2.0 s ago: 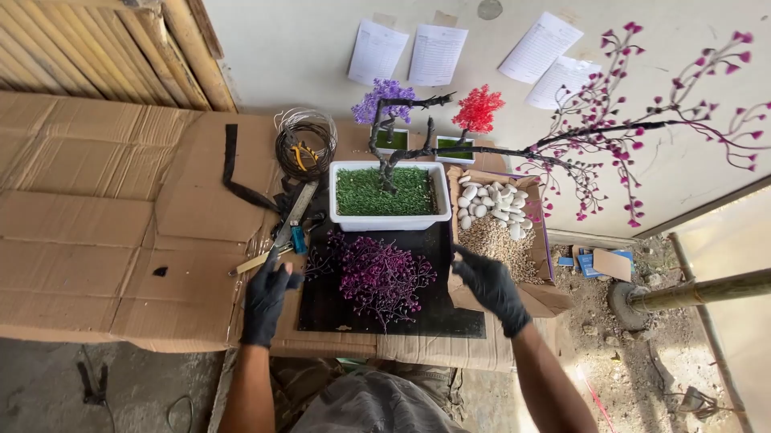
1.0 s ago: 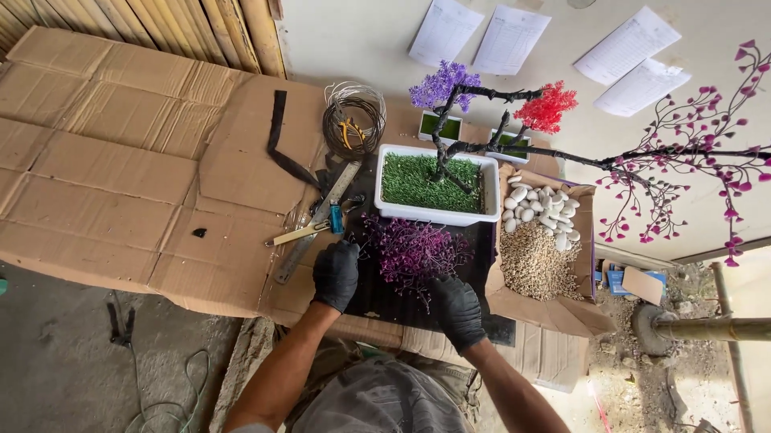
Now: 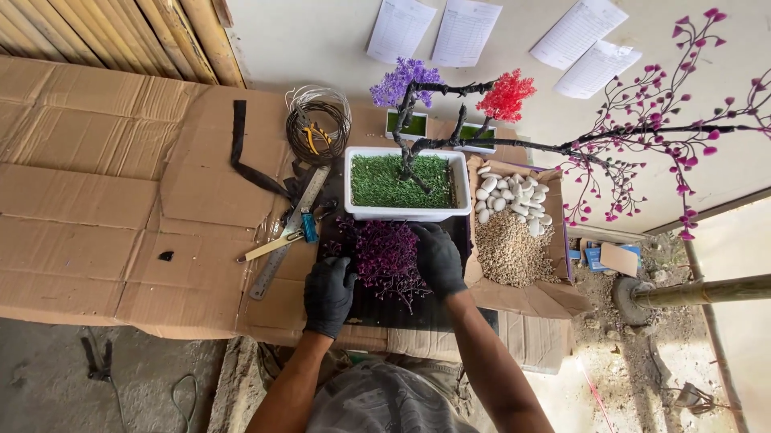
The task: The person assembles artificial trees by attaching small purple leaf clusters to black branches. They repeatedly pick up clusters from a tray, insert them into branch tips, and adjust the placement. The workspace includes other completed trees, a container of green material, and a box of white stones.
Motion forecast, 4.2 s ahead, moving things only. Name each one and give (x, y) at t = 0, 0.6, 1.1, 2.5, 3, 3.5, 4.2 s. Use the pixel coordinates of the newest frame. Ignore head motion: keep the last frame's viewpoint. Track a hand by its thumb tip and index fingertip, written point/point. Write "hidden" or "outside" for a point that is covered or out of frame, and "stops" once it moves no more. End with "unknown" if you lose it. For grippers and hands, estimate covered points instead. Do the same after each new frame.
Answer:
purple leaf sprig: hidden hidden hidden (422, 243) (452, 261) (452, 251) (550, 233)
left hand: (355, 273)/(349, 258) (357, 276)/(360, 263) (381, 277)/(377, 256) (441, 282)/(445, 272) (431, 288)/(432, 282) (433, 255)/(434, 253) (491, 277)/(490, 275)
right hand: (418, 241)/(411, 229) (434, 246)/(434, 243) (410, 265)/(412, 254) (429, 274)/(438, 276) (435, 272)/(436, 276) (444, 285)/(445, 284) (500, 277)/(499, 273)

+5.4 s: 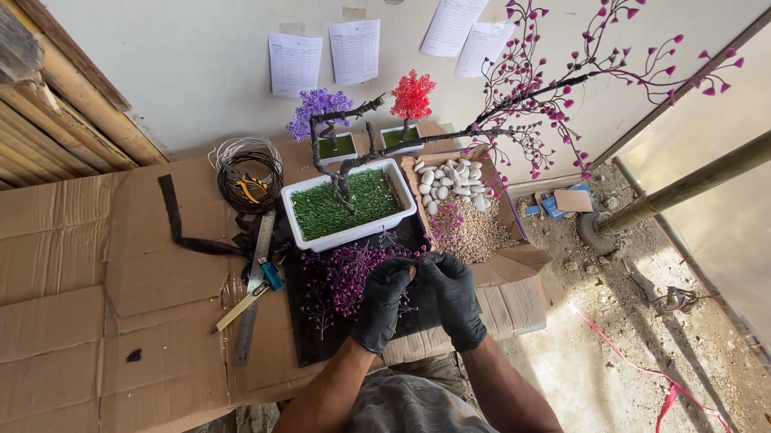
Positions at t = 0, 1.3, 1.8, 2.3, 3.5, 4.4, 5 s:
purple leaf sprig: (443, 226) (429, 196) (376, 236) (367, 240) (370, 230) (451, 96) (452, 79)
left hand: (415, 266)/(417, 262) (441, 232)/(440, 229) (403, 260)/(408, 261) (386, 272)/(388, 266) (393, 257)/(395, 252) (459, 132)/(461, 127) (455, 120)/(458, 118)
right hand: (417, 256)/(419, 261) (438, 225)/(441, 214) (479, 160)/(468, 135) (486, 154)/(479, 131) (505, 148)/(507, 139) (460, 171)/(457, 162) (463, 153)/(458, 149)

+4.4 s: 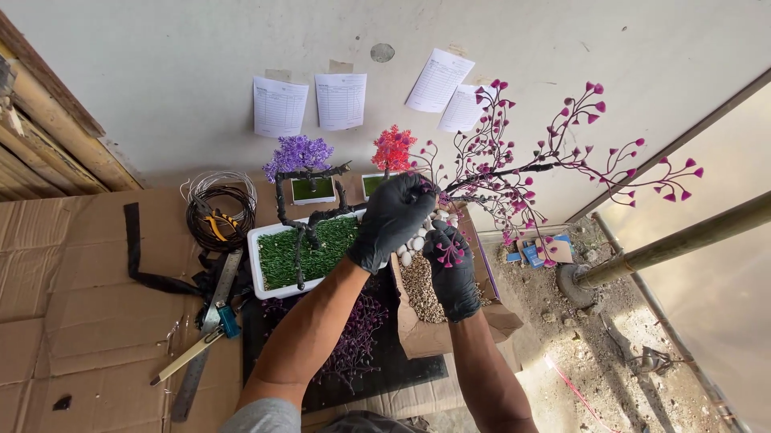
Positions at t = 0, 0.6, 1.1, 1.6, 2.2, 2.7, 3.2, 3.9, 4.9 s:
purple leaf sprig: (429, 162) (433, 143) (442, 150) (443, 150) (436, 152) (444, 154) (446, 153) (453, 157) (454, 156)
left hand: (435, 198)/(437, 193) (434, 182)/(438, 179) (434, 188)/(439, 185) (431, 188)/(434, 186) (432, 188)/(435, 187) (431, 192)/(434, 190) stops
right hand: (437, 231)/(435, 220) (439, 216)/(435, 211) (436, 205)/(434, 203) (430, 203)/(433, 203) (428, 211)/(438, 208) (429, 204)/(435, 208) (427, 202)/(433, 204) (423, 223)/(427, 207) (435, 217)/(438, 202)

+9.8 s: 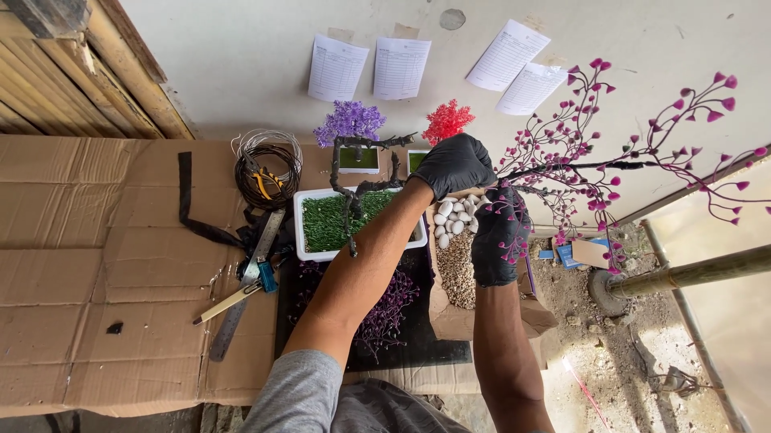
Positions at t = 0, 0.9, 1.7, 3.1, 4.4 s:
left hand: (493, 178)/(493, 173) (492, 179)/(492, 178) (490, 177)/(490, 176) (314, 381)/(325, 358) (306, 236)/(310, 237)
right hand: (493, 196)/(495, 185) (499, 193)/(505, 189) (499, 194)/(503, 188) (389, 349)/(390, 331) (427, 217)/(427, 224)

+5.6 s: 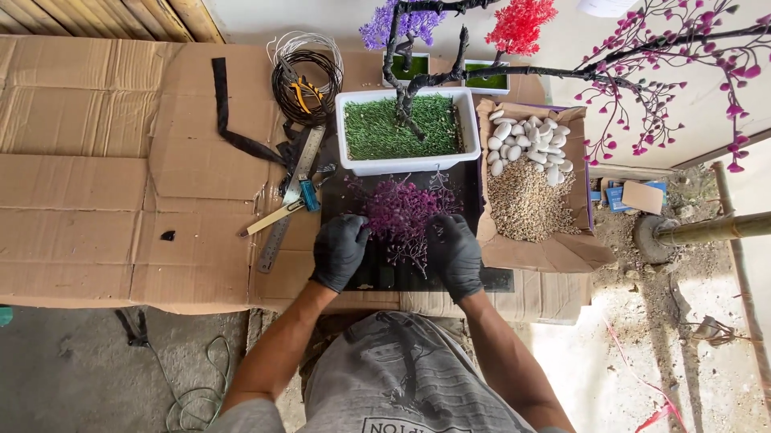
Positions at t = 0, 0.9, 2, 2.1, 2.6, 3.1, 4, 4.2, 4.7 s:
purple leaf sprig: hidden hidden hidden hidden hidden hidden (374, 264) (377, 237) (372, 224)
left hand: (369, 230)/(366, 222) (349, 249)/(347, 231) (358, 223)/(355, 217) (351, 226)/(347, 219) (345, 224)/(334, 193) (351, 242)/(343, 220) (407, 243)/(404, 234) (411, 249)/(408, 245) (400, 250)/(397, 245)
right hand: (426, 228)/(427, 222) (433, 228)/(433, 214) (435, 221)/(439, 215) (442, 223)/(443, 215) (412, 229)/(417, 217) (434, 237)/(437, 228) (408, 241)/(413, 247) (411, 241)/(408, 251) (398, 255)/(403, 251)

